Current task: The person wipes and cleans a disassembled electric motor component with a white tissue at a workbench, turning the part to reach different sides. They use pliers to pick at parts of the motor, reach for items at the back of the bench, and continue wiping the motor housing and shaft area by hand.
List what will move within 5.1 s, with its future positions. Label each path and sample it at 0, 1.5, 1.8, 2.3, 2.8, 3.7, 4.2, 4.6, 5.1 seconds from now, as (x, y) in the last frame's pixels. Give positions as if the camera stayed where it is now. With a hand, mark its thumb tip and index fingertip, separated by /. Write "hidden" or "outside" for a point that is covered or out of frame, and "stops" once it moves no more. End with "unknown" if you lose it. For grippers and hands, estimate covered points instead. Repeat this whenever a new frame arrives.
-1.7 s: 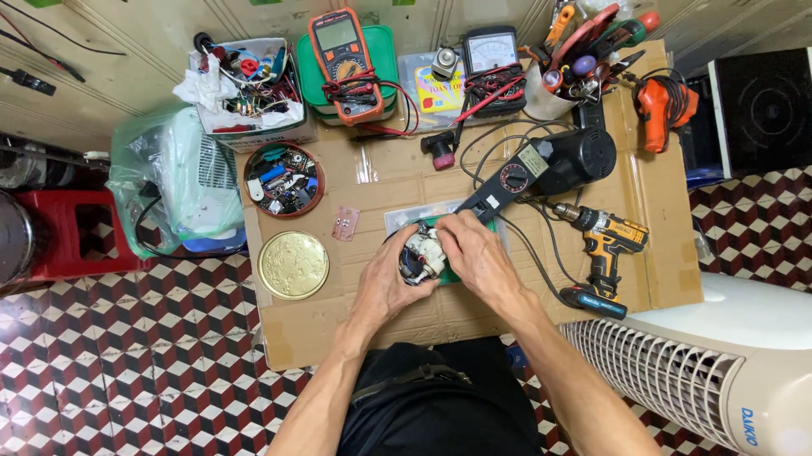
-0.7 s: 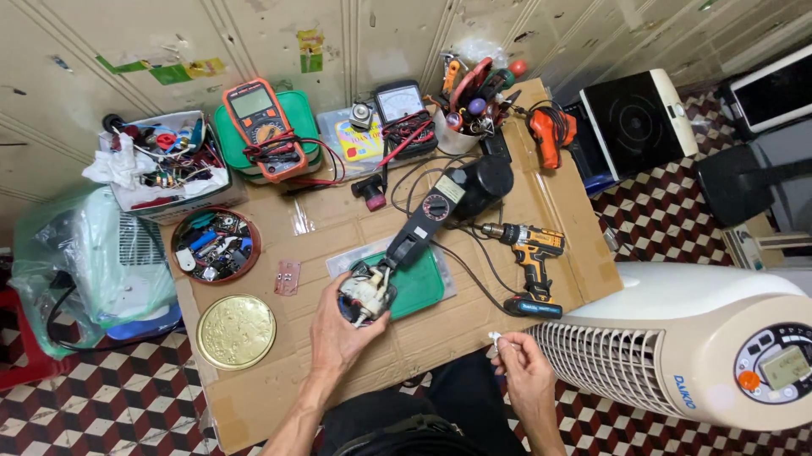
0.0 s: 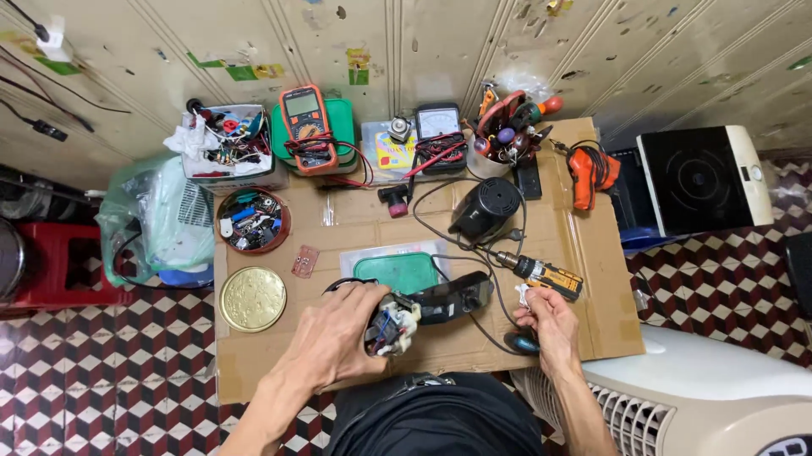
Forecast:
fan motor with black neck: (400, 320) (374, 282) (375, 286) (374, 266) (394, 281) (388, 278) (389, 284) (391, 289) (394, 293)
white tissue: (521, 294) (484, 332) (453, 299) (465, 264) (426, 285) (410, 268) (405, 273) (404, 286) (408, 297)
left hand: (380, 354)/(382, 286) (396, 311)/(341, 274) (395, 313)/(346, 276) (391, 300)/(349, 252) (424, 305)/(388, 270) (421, 276)/(373, 276) (416, 279)/(367, 276) (419, 289)/(368, 283) (421, 295)/(373, 286)
right hand: (531, 294)/(526, 294) (489, 327)/(498, 311) (460, 303)/(455, 303) (472, 261)/(466, 257) (432, 288)/(420, 281) (415, 267)/(409, 261) (391, 278)/(395, 269) (396, 295)/(402, 282) (410, 305)/(405, 291)

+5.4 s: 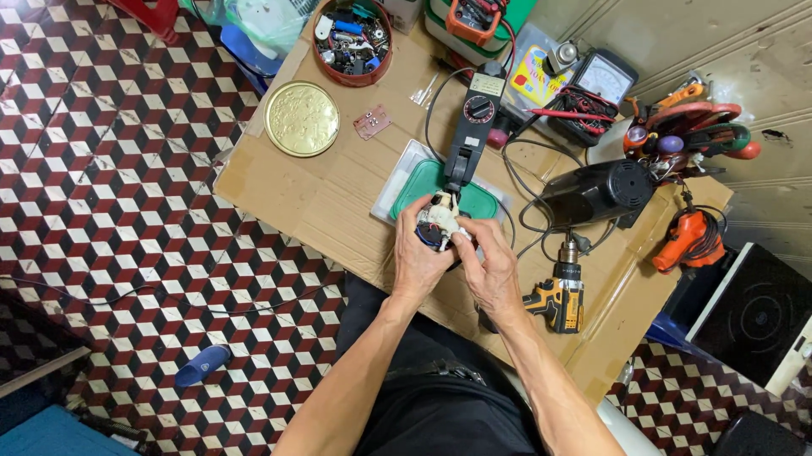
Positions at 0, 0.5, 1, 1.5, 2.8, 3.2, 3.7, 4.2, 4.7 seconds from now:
fan motor with black neck: (439, 219) (446, 222) (446, 222) (445, 218) (434, 198) (432, 195) (425, 197) (438, 201) (451, 203)
white tissue: (462, 234) (470, 239) (469, 239) (466, 223) (452, 195) (450, 195) (433, 210) (448, 218) (462, 218)
left hand: (464, 238)/(426, 196) (448, 250)/(425, 204) (466, 225)/(425, 200) (450, 210)/(449, 217) (427, 183)/(436, 189) (422, 190)/(437, 192) (402, 201)/(437, 199) (422, 212)/(444, 206) (448, 198)/(456, 201)
right hand: (455, 240)/(459, 222) (457, 244)/(462, 228) (458, 241)/(471, 239) (448, 223)/(462, 226) (444, 200)/(452, 189) (442, 204)/(458, 192) (430, 224)/(444, 213) (448, 228)/(459, 220) (462, 228)/(472, 219)

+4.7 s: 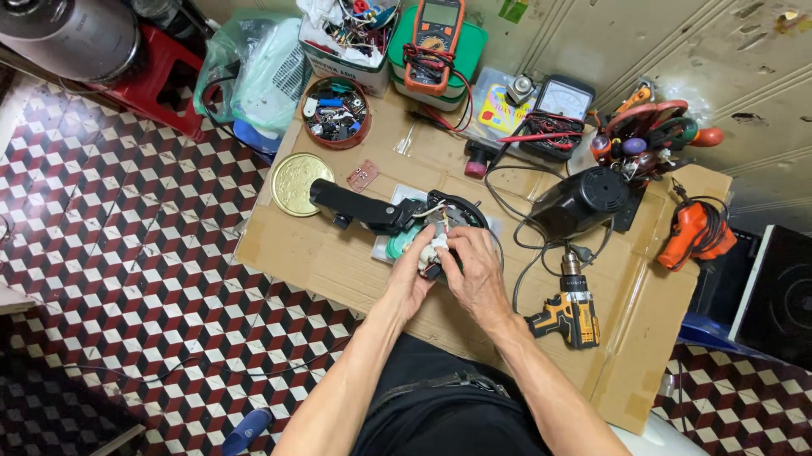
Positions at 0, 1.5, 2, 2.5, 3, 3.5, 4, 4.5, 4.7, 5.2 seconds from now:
white tissue: (439, 244) (473, 254) (460, 246) (465, 232) (479, 244) (475, 257) (439, 237) (430, 247) (420, 239) (413, 215)
left hand: (429, 229)/(439, 231) (399, 244)/(421, 238) (402, 242)/(421, 236) (402, 247)/(416, 246) (408, 264)/(410, 263) (444, 254)/(463, 240) (425, 236)/(435, 240) (412, 234)/(420, 240) (404, 220)/(415, 227) (396, 217)/(413, 207)
right hand: (441, 253)/(448, 243) (477, 260)/(471, 259) (471, 253)/(463, 253) (472, 241)/(464, 241) (488, 250)/(476, 239) (493, 265)/(466, 259) (467, 255)/(444, 257) (440, 258)/(442, 252) (432, 251)/(434, 250) (428, 234)/(427, 232)

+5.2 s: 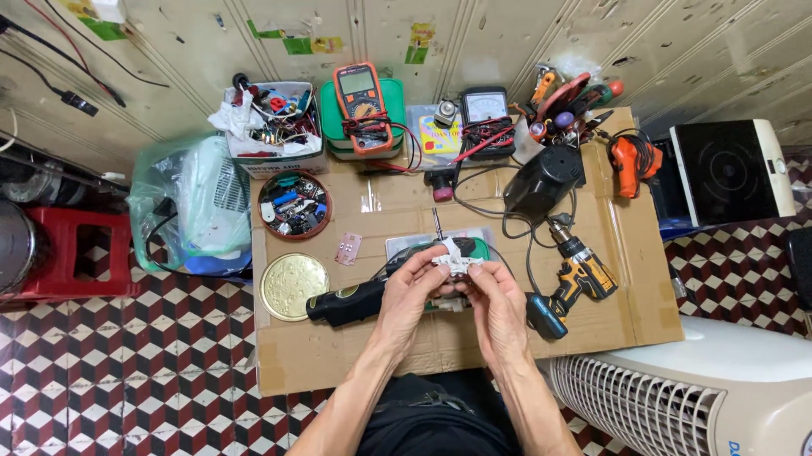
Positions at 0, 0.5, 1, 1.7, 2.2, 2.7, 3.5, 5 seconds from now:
white tissue: (454, 260) (460, 259) (463, 258) (455, 265) (452, 263) (452, 265) (461, 274) (429, 270)
left hand: (443, 270)/(445, 253) (450, 271)/(456, 252) (452, 274)/(459, 271) (441, 257)/(448, 253) (442, 268)/(446, 254) (438, 272)/(442, 254) (441, 273)/(454, 276) (425, 272)/(424, 270)
right hand: (478, 269)/(474, 267) (470, 273)/(465, 263) (472, 268)/(469, 262) (468, 273)/(465, 265) (467, 272)/(463, 264) (473, 270)/(471, 265) (484, 270)/(476, 257) (618, 191)/(603, 192)

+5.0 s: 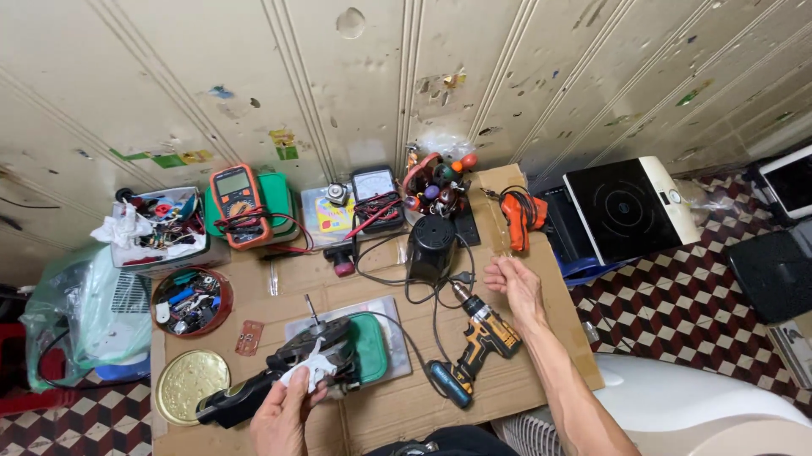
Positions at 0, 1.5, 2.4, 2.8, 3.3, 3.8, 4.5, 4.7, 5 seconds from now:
white tissue: (311, 369) (341, 350) (328, 342) (330, 342) (332, 346) (326, 336) (325, 337) (319, 336) (312, 332)
black plastic motor cover: (431, 250) (522, 282) (503, 271) stops
left hand: (302, 374)/(308, 368) (332, 356)/(339, 352) (320, 344)/(330, 341) (320, 344)/(331, 341) (325, 348)/(331, 343) (318, 339)/(325, 334) (319, 340)/(325, 336) (312, 339)/(319, 336) (308, 333)/(312, 334)
right hand: (502, 262)/(493, 262) (512, 280)/(557, 263) (498, 262)/(539, 236) (456, 171)/(461, 158) (422, 193)/(436, 176) (419, 193)/(431, 172) (418, 192)/(431, 175) (422, 186)/(434, 161) (520, 178)/(521, 174)

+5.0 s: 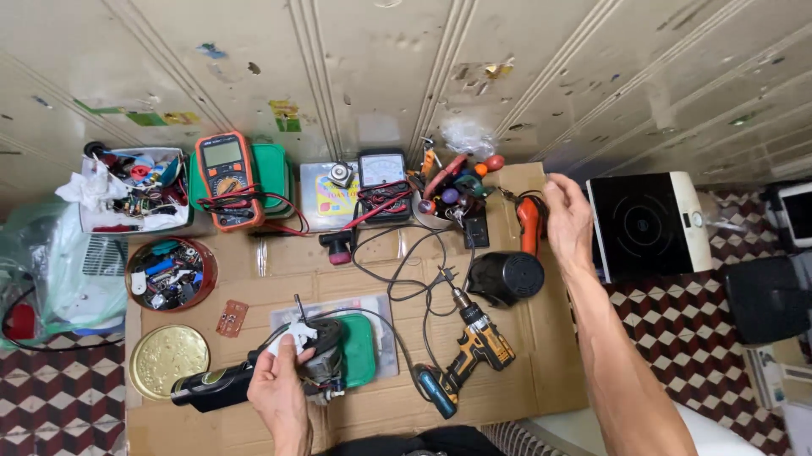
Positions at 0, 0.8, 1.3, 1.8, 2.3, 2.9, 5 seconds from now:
white tissue: (293, 337) (276, 343) (272, 347) (268, 346) (260, 358) (253, 361) hidden
crumpled clear plastic bag: (467, 136) (467, 136) (467, 136) (467, 136) (456, 144) (515, 128) (512, 137)
left hand: (287, 340)/(293, 338) (270, 344)/(273, 345) (267, 348)/(272, 353) (263, 345)/(266, 351) (256, 356)/(256, 359) (251, 361)/(250, 365) unknown
right hand: (550, 184)/(551, 175) (502, 217)/(510, 200) (478, 203)/(478, 188) (474, 217)/(474, 201) (460, 155)/(468, 137) (528, 142)/(527, 140) (515, 160)/(520, 147)

